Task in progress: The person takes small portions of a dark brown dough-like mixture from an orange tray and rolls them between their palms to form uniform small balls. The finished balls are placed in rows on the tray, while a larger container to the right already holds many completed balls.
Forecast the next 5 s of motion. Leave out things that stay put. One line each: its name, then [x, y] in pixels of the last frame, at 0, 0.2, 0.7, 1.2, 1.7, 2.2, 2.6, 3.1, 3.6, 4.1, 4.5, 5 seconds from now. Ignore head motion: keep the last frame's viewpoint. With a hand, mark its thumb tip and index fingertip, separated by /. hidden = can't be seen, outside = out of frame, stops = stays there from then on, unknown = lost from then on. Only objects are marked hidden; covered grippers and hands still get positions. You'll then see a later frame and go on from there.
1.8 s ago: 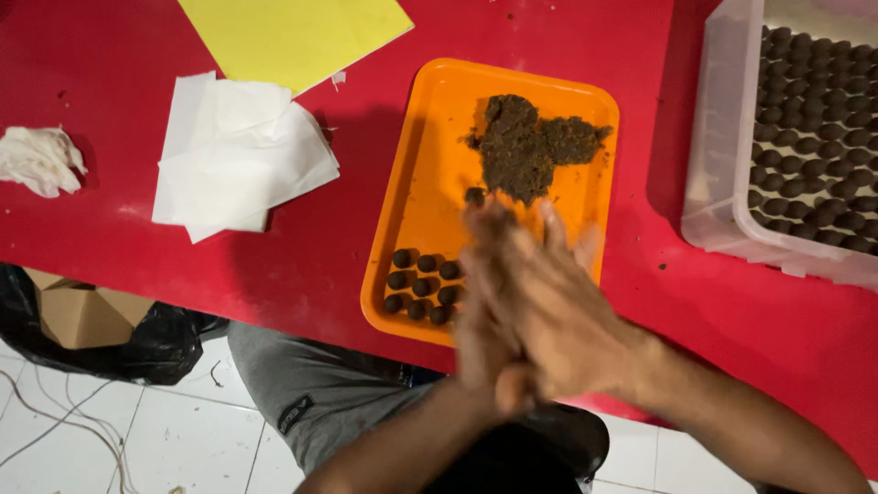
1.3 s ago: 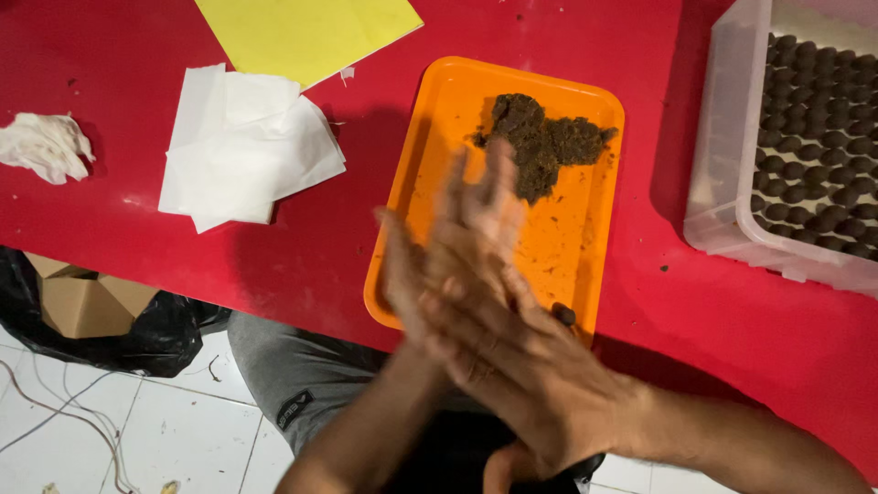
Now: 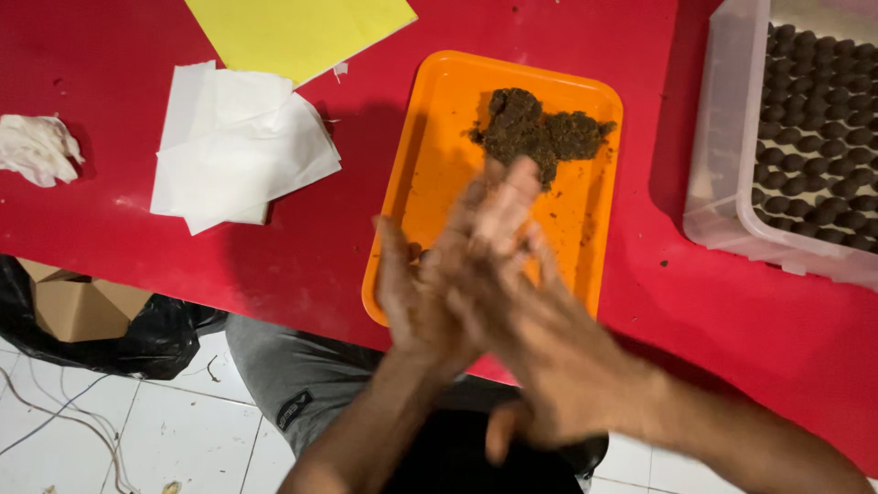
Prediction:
left hand: [389, 231]/[504, 172] [402, 241]/[509, 206] [402, 243]/[505, 203] [385, 238]/[499, 190] [408, 248]/[534, 210] [442, 236]/[573, 225] [435, 267]/[552, 203] [436, 254]/[553, 218] [449, 245]/[584, 223] [445, 254]/[560, 232] [400, 257]/[508, 202] [406, 241]/[502, 208]
right hand: [468, 458]/[452, 294] [460, 465]/[421, 295] [500, 402]/[475, 257] [434, 422]/[408, 267] [437, 490]/[391, 309] [440, 482]/[392, 313] [467, 441]/[435, 294] [472, 424]/[454, 278] [472, 447]/[448, 313] [487, 418]/[465, 285] [484, 475]/[446, 314] [449, 457]/[425, 317]

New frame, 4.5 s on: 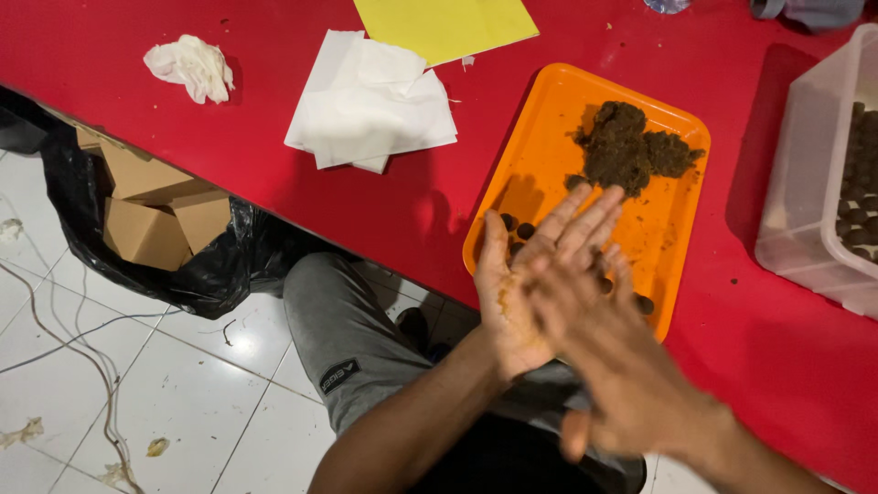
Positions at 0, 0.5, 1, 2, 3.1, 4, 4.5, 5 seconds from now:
small dark brown dough ball: hidden hidden hidden hidden [559, 282] [619, 288] [611, 299] [606, 307]
left hand: [497, 226]/[600, 199] [483, 225]/[583, 209] [433, 210]/[528, 170] [440, 207]/[530, 186] [545, 230]/[574, 154] [525, 276]/[488, 199] [522, 270]/[482, 199] [521, 269]/[479, 199]
right hand: [558, 431]/[540, 280] [513, 419]/[510, 284] [494, 429]/[488, 277] [500, 416]/[505, 268] [684, 243]/[593, 239] [702, 268]/[627, 247] [679, 300]/[626, 254] [705, 316]/[622, 268]

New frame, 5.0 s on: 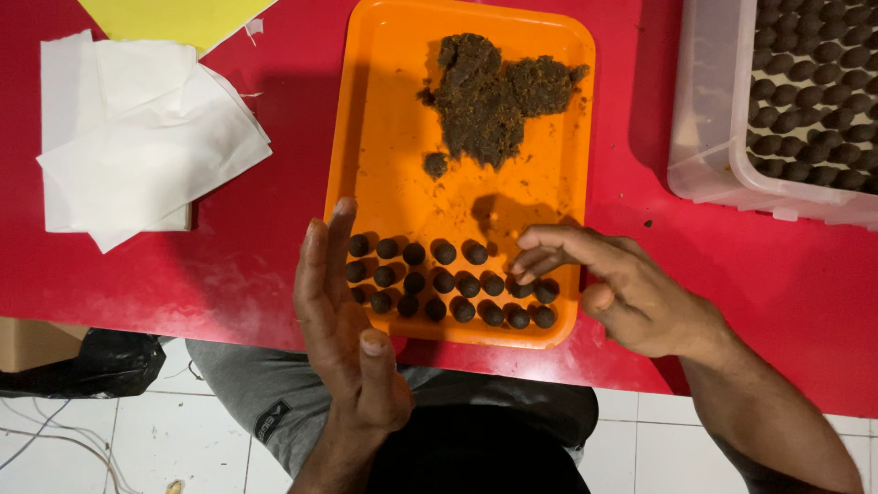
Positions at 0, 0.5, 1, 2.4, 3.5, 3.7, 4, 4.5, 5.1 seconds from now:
left hand: [371, 327]/[313, 234] [373, 324]/[314, 233] [385, 307]/[328, 219] [325, 220]/[449, 132] [316, 243]/[438, 158] [371, 252]/[480, 168] [322, 256]/[440, 166] [374, 271]/[489, 194] [270, 270]/[386, 154]
right hand: [612, 295]/[529, 234] [613, 314]/[528, 250] [533, 226]/[522, 167] [418, 479]/[346, 293] [441, 468]/[384, 294] [435, 493]/[364, 316] outside/[352, 357] outside/[359, 312] outside/[364, 348]

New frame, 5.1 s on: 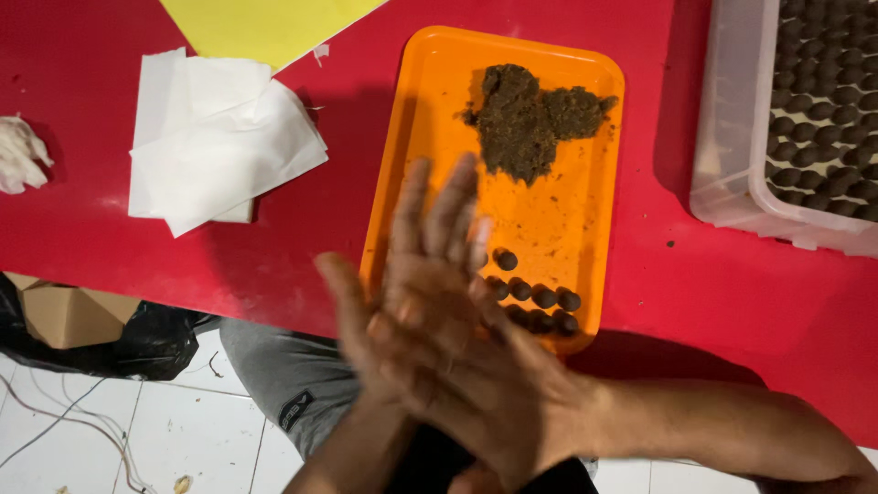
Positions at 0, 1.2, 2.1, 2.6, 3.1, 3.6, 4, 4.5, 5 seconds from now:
small dark brown dough ball: hidden hidden hidden hidden hidden hidden [453, 297] [422, 299] [428, 305]
left hand: [324, 258]/[431, 164] [356, 262]/[456, 191] [342, 242]/[449, 166] [291, 228]/[406, 117] [368, 314]/[395, 222] [385, 245]/[482, 197] [435, 238]/[462, 187] [342, 231]/[423, 180] [356, 240]/[434, 188]
right hand: outside/[398, 339] outside/[388, 348] [477, 451]/[428, 274] outside/[398, 325] [446, 493]/[382, 290] [471, 405]/[437, 234] [588, 165]/[610, 62] [537, 204]/[513, 151] [545, 218]/[507, 157]

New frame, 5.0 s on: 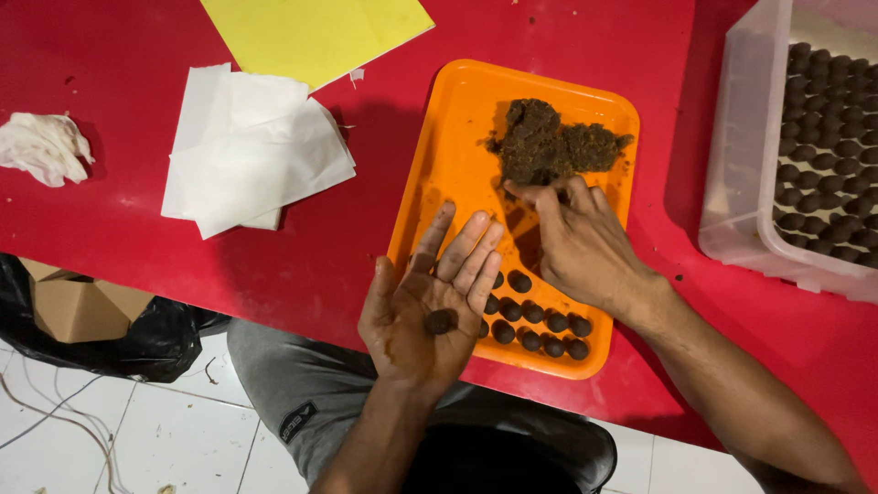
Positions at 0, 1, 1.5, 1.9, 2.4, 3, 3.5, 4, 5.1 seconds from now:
small dark brown dough ball: [440, 321] [426, 310] [465, 304] [493, 316] [480, 310] [496, 311] [511, 313] hidden hidden
left hand: [376, 253]/[453, 208] [364, 243]/[431, 200] [412, 237]/[475, 192] [503, 301]/[504, 189] [485, 303]/[482, 180] [488, 310]/[465, 175] [507, 307]/[460, 211] [433, 278]/[493, 208] [426, 274]/[487, 203]
right hand: [556, 245]/[523, 184] [547, 233]/[528, 194] [527, 277]/[541, 235] [513, 306]/[526, 255] [528, 300]/[529, 252] [536, 313]/[536, 271] [509, 331]/[510, 260] [506, 420]/[481, 246] [485, 492]/[431, 323]

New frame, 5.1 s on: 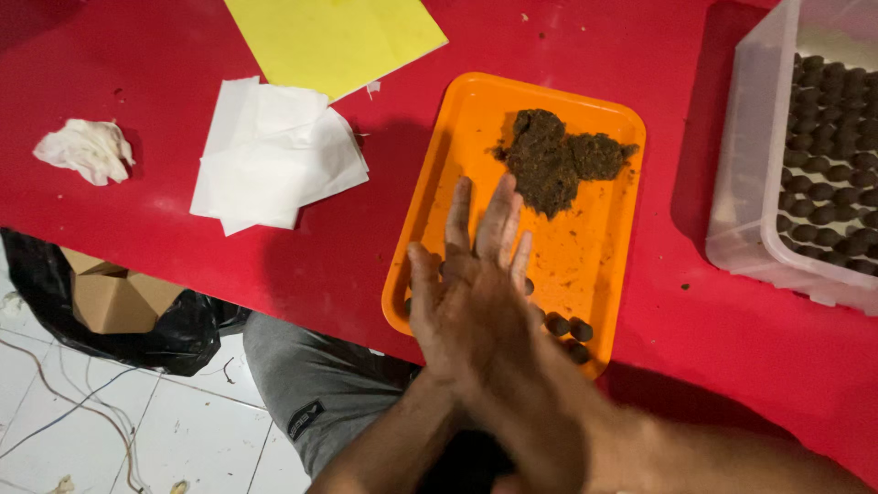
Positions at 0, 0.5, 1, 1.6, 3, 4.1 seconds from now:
left hand: [432, 275]/[495, 209] [472, 356]/[463, 231] [460, 278]/[521, 215] [446, 265]/[516, 209] [469, 247]/[548, 208] [465, 260]/[539, 210]
right hand: [477, 484]/[433, 320] [481, 453]/[471, 334] [483, 380]/[465, 321] [494, 429]/[503, 278] [641, 376]/[625, 196] [492, 475]/[469, 304]

